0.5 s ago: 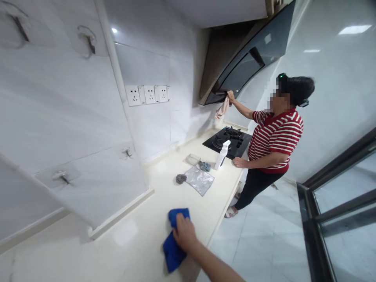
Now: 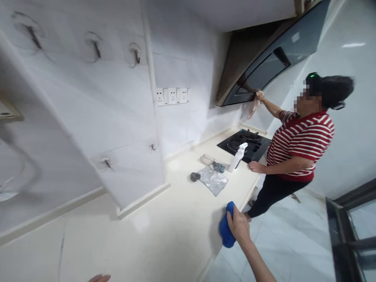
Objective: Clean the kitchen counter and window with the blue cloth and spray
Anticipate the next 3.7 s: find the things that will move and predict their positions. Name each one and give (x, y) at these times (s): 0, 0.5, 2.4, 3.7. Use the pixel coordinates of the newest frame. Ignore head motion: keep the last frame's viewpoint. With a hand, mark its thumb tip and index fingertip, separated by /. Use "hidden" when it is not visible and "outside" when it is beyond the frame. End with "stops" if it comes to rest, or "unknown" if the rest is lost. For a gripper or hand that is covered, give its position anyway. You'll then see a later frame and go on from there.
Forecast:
blue cloth: (228, 226) (220, 223) (212, 222) (155, 228)
right hand: (229, 214)/(231, 210) (212, 218)/(214, 210) (204, 219)/(205, 210) (150, 235)/(145, 222)

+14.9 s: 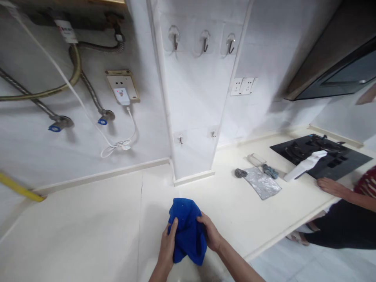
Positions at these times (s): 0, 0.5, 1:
blue cloth: (187, 231) (224, 238) outside
left hand: (176, 217)/(178, 216) (214, 223)/(211, 222) (217, 243)/(217, 245)
right hand: (197, 218)/(189, 212) (234, 230)/(225, 230) (338, 280)/outside

